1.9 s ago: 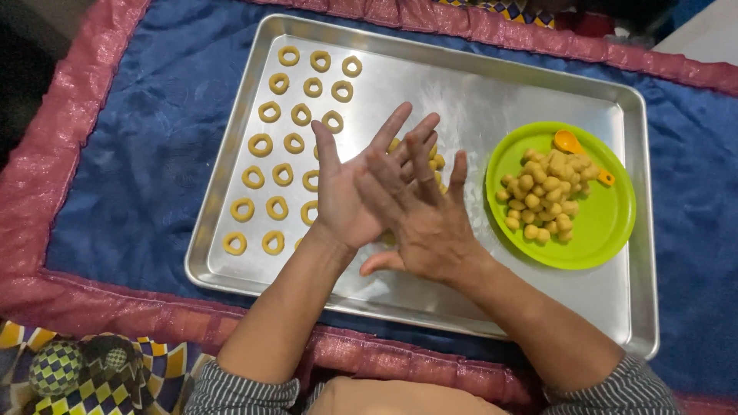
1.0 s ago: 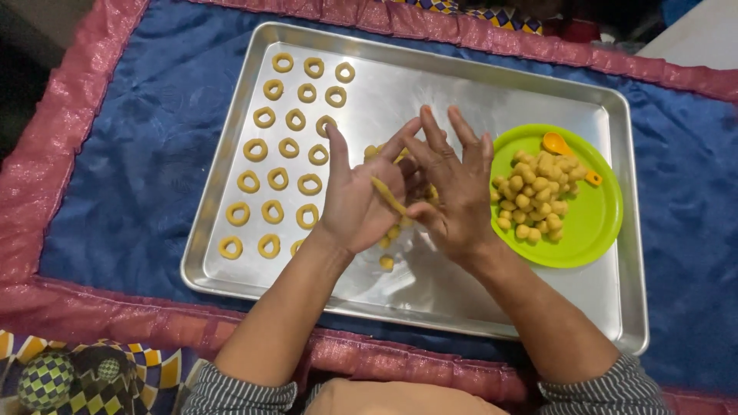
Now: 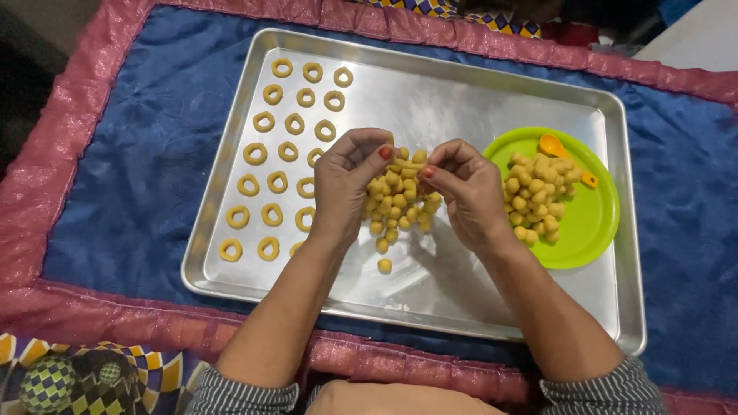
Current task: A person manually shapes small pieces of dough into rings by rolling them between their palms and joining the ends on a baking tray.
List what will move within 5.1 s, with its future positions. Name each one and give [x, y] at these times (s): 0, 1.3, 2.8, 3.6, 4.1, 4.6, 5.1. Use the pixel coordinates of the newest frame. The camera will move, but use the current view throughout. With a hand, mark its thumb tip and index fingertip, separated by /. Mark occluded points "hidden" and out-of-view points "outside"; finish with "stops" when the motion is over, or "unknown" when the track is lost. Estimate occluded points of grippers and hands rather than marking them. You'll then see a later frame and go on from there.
small yellow dough piece: [405, 165] [413, 170] [371, 79] stops
left hand: [395, 148]/[390, 135] [411, 169]/[408, 153] [337, 104]/[326, 89] [308, 109]/[380, 69] [312, 108]/[395, 73] [319, 106]/[412, 87] [322, 104]/[408, 87]
right hand: [422, 168]/[432, 161] [413, 162]/[416, 156] [369, 169]/[353, 162] [353, 274]/[375, 166] [383, 277]/[379, 169] [361, 259]/[369, 161] [363, 258]/[379, 150]

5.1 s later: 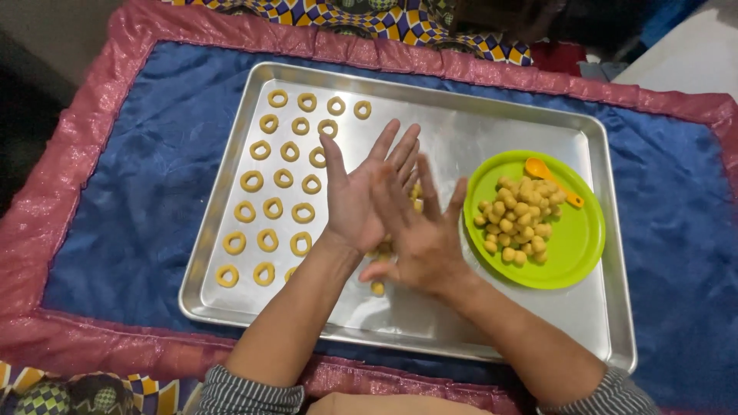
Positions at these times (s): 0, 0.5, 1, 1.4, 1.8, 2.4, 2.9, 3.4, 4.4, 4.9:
small yellow dough piece: hidden hidden [392, 192] [399, 195] [405, 198] [396, 200] [387, 201] [373, 187] [370, 193] [368, 196]
left hand: [316, 139]/[398, 118] [310, 137]/[392, 113] [333, 140]/[420, 125] [336, 139]/[416, 130] [341, 139]/[434, 132] [327, 140]/[408, 129] [335, 139]/[423, 128] [331, 139]/[418, 126] [327, 140]/[410, 123] [332, 141]/[417, 127]
right hand: [356, 284]/[371, 180] [360, 315]/[355, 204] [367, 249]/[405, 152] [351, 288]/[377, 181] [431, 233]/[431, 133] [375, 289]/[362, 194] [377, 316]/[350, 217] [370, 276]/[376, 176] [368, 305]/[353, 211] [374, 284]/[369, 185]

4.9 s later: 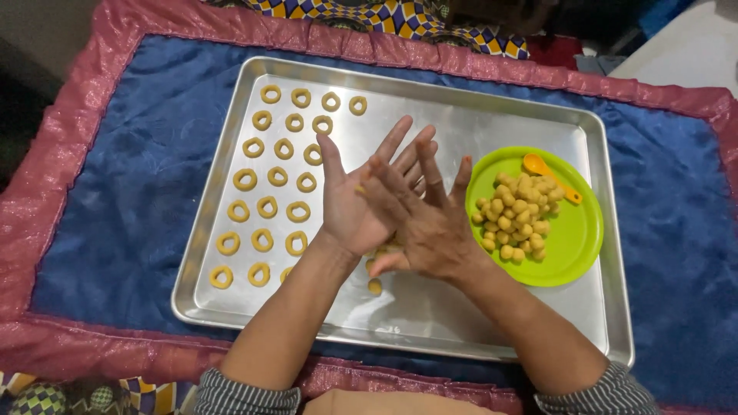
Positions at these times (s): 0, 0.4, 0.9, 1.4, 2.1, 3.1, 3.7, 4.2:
small yellow dough piece: [361, 190] hidden hidden hidden [408, 173] [418, 164] [414, 178] [404, 138]
left hand: [323, 135]/[410, 120] [316, 134]/[399, 118] [312, 138]/[406, 120] [312, 134]/[411, 116] [377, 138]/[435, 144] [400, 153]/[408, 139] [402, 171]/[422, 158] [322, 126]/[315, 108]
right hand: [368, 279]/[361, 179] [359, 290]/[344, 199] [363, 283]/[357, 180] [370, 294]/[354, 188] [404, 180]/[410, 170] [437, 158]/[431, 149] [420, 164]/[425, 155] [409, 132]/[412, 126]

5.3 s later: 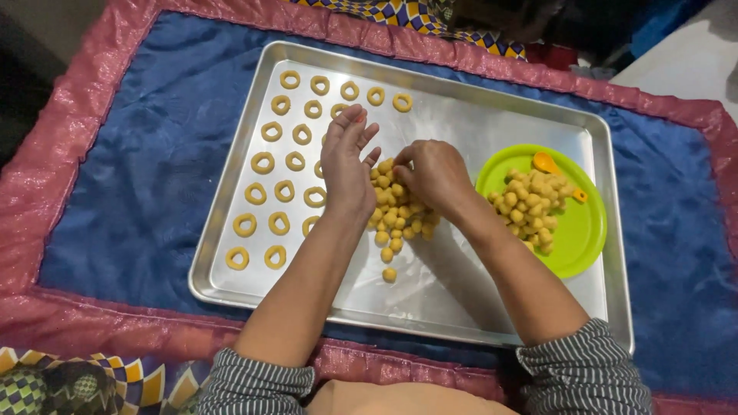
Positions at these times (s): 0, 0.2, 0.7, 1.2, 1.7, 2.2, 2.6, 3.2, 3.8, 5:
small yellow dough piece: [398, 172] [408, 167] [411, 169] [416, 172] [413, 179] [409, 186] [398, 190] hidden hidden [417, 184]
left hand: [362, 120]/[361, 107] [358, 120]/[363, 107] [342, 123]/[413, 98] [356, 129]/[428, 104] [355, 129]/[437, 107] [366, 128]/[454, 120] [357, 126]/[427, 112] [357, 122]/[438, 119] [350, 131]/[437, 118] [358, 127]/[451, 115]
right hand: [399, 168]/[397, 165] [400, 170]/[405, 161] [380, 281]/[399, 178] [396, 254]/[424, 152] [389, 256]/[406, 159] [400, 270]/[414, 168] [384, 293]/[388, 194] [380, 293]/[377, 203] [388, 269]/[397, 171] [399, 244]/[417, 145]

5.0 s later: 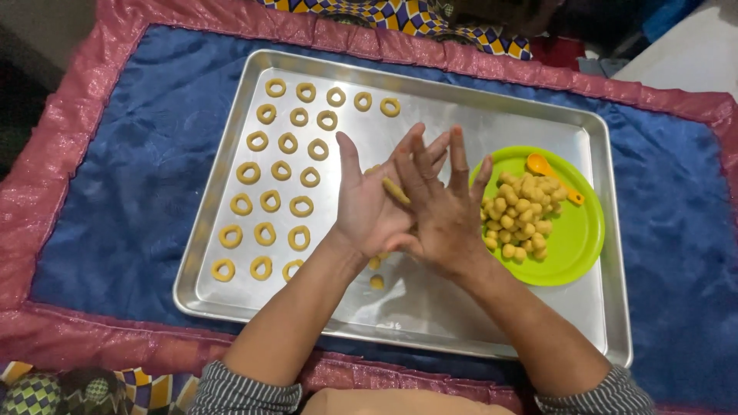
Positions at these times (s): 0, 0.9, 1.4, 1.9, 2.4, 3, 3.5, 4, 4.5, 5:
small yellow dough piece: [397, 191] [400, 196] [402, 198] hidden hidden [359, 204] [384, 190] [390, 191] [396, 193] [403, 194]
left hand: [334, 135]/[430, 120] [334, 138]/[418, 123] [342, 136]/[436, 124] [330, 137]/[412, 120] [333, 135]/[418, 117] [333, 135]/[418, 117] [340, 135]/[431, 123] [337, 137]/[431, 116] [333, 135]/[422, 112] [337, 131]/[433, 116]
right hand: [379, 253]/[397, 151] [366, 304]/[358, 208] [391, 259]/[406, 150] [359, 309]/[356, 208] [368, 306]/[359, 207] [363, 296]/[359, 193] [376, 276]/[379, 170] [377, 282]/[385, 172] [370, 296]/[366, 199] [397, 239]/[413, 143]

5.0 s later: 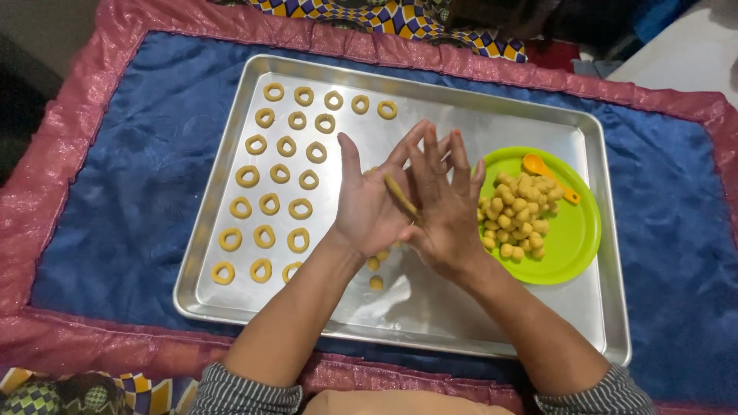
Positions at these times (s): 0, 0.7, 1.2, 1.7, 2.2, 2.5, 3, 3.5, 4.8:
small yellow dough piece: [401, 197] [434, 158] [426, 172] [429, 181] [425, 185] [431, 163] [416, 112] stops
left hand: [336, 136]/[430, 120] [430, 167]/[429, 160] [421, 164]/[419, 149] [416, 178]/[426, 163] [414, 183]/[427, 166] [382, 148]/[374, 121] [355, 142]/[347, 122] [351, 139]/[344, 124] [296, 125]/[357, 107]
right hand: [396, 241]/[411, 146] [441, 177]/[427, 156] [443, 170]/[446, 158] [440, 167]/[440, 161] [422, 173]/[426, 167] [434, 155]/[440, 147] [429, 106]/[424, 102] [430, 109]/[424, 100] [348, 259]/[345, 209]

